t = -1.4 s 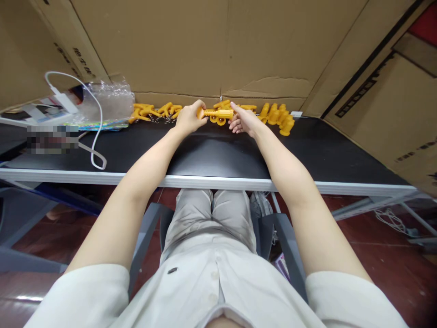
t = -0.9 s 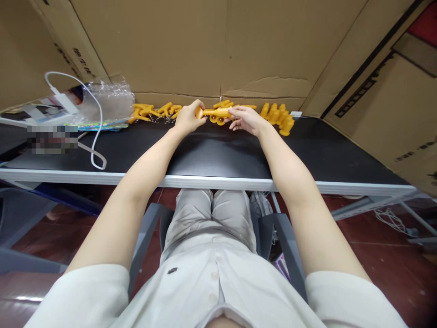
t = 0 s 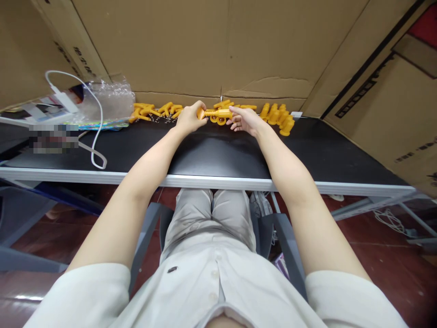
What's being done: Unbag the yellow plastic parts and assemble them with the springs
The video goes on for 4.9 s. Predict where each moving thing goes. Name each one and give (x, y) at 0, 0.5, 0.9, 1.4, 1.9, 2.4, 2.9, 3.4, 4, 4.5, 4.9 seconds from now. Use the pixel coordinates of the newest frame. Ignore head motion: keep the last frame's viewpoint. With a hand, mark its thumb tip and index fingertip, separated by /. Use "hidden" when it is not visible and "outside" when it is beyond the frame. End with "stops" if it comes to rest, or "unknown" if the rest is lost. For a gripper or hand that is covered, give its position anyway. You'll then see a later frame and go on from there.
yellow plastic T-handle and tube assembly: (216, 113) (217, 112) (225, 90) (221, 93) (217, 105) (219, 110) stops
left hand: (204, 120)/(205, 111) (205, 120)/(206, 108) (201, 115)/(202, 96) (200, 118)/(203, 109) (200, 119)/(204, 112) (200, 120)/(204, 113) (201, 120)/(204, 114) (201, 120)/(204, 117) (201, 120)/(204, 120) (205, 128)/(209, 123) (204, 129)/(208, 120)
right hand: (223, 104)/(229, 113) (222, 100)/(228, 110) (227, 82)/(230, 87) (219, 100)/(218, 90) (216, 116)/(217, 107) (227, 108)/(226, 110) (236, 105)/(232, 105) (240, 109)/(239, 111) (247, 106)/(243, 106) (248, 111)/(251, 111) (251, 109)/(249, 111)

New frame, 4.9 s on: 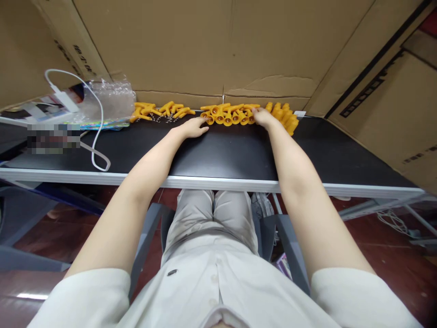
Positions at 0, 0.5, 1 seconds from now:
yellow plastic flared tube: (292, 126) (290, 126) (263, 124)
left hand: (206, 128)/(209, 120) (205, 129)/(210, 125) (206, 121)/(195, 127)
right hand: (254, 109)/(252, 110) (295, 116)/(298, 111) (256, 130)/(257, 119)

